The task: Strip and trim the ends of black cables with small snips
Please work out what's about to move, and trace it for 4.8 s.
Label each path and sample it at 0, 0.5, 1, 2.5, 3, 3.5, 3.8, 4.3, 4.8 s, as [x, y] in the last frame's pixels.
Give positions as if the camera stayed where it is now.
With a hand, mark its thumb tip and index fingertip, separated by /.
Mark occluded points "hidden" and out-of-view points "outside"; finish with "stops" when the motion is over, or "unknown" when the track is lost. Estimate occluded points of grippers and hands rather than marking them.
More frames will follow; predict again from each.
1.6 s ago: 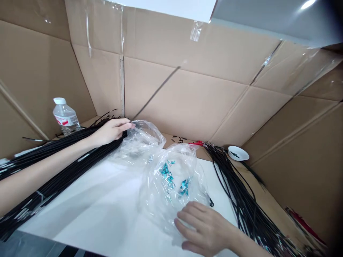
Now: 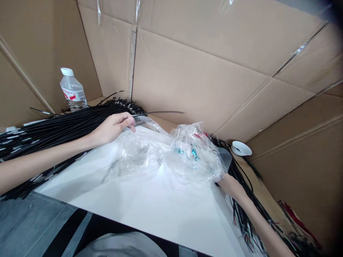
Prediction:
single black cable: [140, 115] [138, 116] [136, 118] [140, 142] [153, 144] [159, 146] [149, 138] [143, 135] [136, 152]
small black snips: hidden hidden [190, 158] [143, 144] [158, 145] [172, 145] [158, 137] [158, 137] [221, 134]
clear plastic bag of teal parts: [196, 155] [206, 155] stops

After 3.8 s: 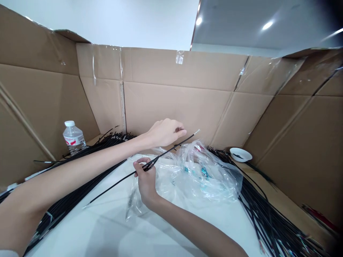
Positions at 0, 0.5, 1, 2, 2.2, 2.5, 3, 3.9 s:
single black cable: [145, 166] [138, 165] [133, 183] [133, 198] [131, 200] [132, 200] [138, 212] [137, 211]
small black snips: [151, 164] [150, 164] [199, 150] [200, 152] [199, 153] [199, 153] [197, 155] [194, 160]
left hand: [186, 132]/[181, 136] [189, 130]/[185, 132] [187, 141]/[184, 142] [182, 147]/[180, 151] [179, 147]/[177, 151] [180, 148]/[178, 152] [180, 151]/[178, 153] [177, 151]/[175, 155]
right hand: [136, 162]/[139, 163] [135, 161]/[140, 162] [188, 141]/[188, 144] [185, 148]/[188, 156] [184, 150]/[190, 158] [184, 148]/[187, 157] [179, 152]/[180, 153] [179, 154]/[179, 159]

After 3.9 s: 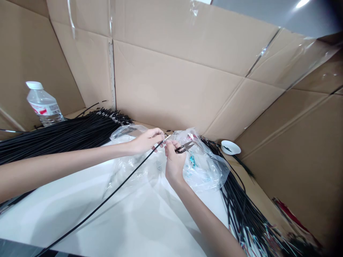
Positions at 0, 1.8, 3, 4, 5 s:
single black cable: [110, 196] [132, 203] [120, 202] stops
small black snips: [183, 148] [176, 150] [175, 143] stops
left hand: [166, 136]/[163, 141] [164, 140]/[163, 129] [161, 129]/[158, 132] [160, 131]/[158, 134] [159, 129]/[161, 124]
right hand: [167, 140]/[167, 145] [160, 143]/[158, 148] [160, 132]/[159, 137] [158, 134]/[157, 136] [159, 132]/[159, 133]

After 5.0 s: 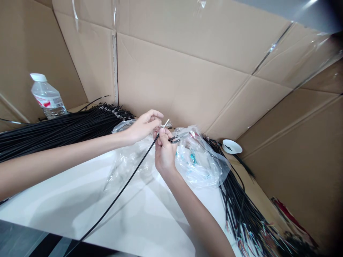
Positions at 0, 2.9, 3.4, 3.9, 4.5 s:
single black cable: [119, 194] [112, 197] [111, 200] [112, 201] [105, 203]
small black snips: [176, 139] [175, 139] [169, 139] [170, 136] [165, 137]
right hand: [161, 128]/[161, 129] [158, 129]/[159, 137] [153, 132]/[155, 136] [154, 130]/[157, 139] [149, 129]/[155, 141]

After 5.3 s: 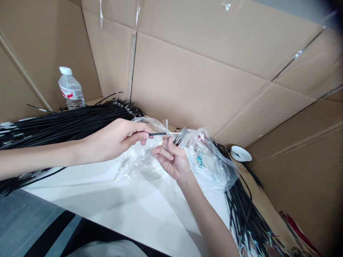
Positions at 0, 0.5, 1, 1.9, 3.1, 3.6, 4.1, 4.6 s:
single black cable: [131, 134] [135, 122] [140, 127] [146, 133] [151, 134] [149, 136] [150, 139] [152, 142]
small black snips: [179, 139] [179, 137] [167, 132] [167, 145] [160, 147] [160, 147] [159, 150] [160, 152]
left hand: [147, 134]/[148, 143] [148, 122]/[146, 129] unknown
right hand: [164, 134]/[167, 143] [169, 129]/[170, 144] [156, 133]/[158, 139] [163, 144]/[165, 148] [159, 140]/[159, 152] [160, 142]/[159, 153] [160, 144]/[156, 155] [159, 146]/[158, 157]

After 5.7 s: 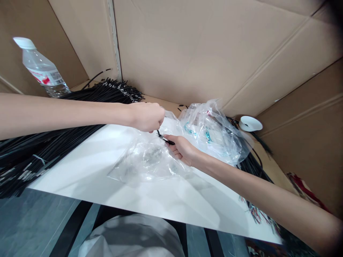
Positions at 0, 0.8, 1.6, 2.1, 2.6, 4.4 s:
single black cable: [158, 132] [157, 131] [136, 76] [145, 77] [150, 83] hidden
left hand: [155, 126]/[151, 133] [152, 126]/[149, 132] [155, 117]/[157, 125] [158, 116]/[159, 125] [153, 119]/[155, 129] unknown

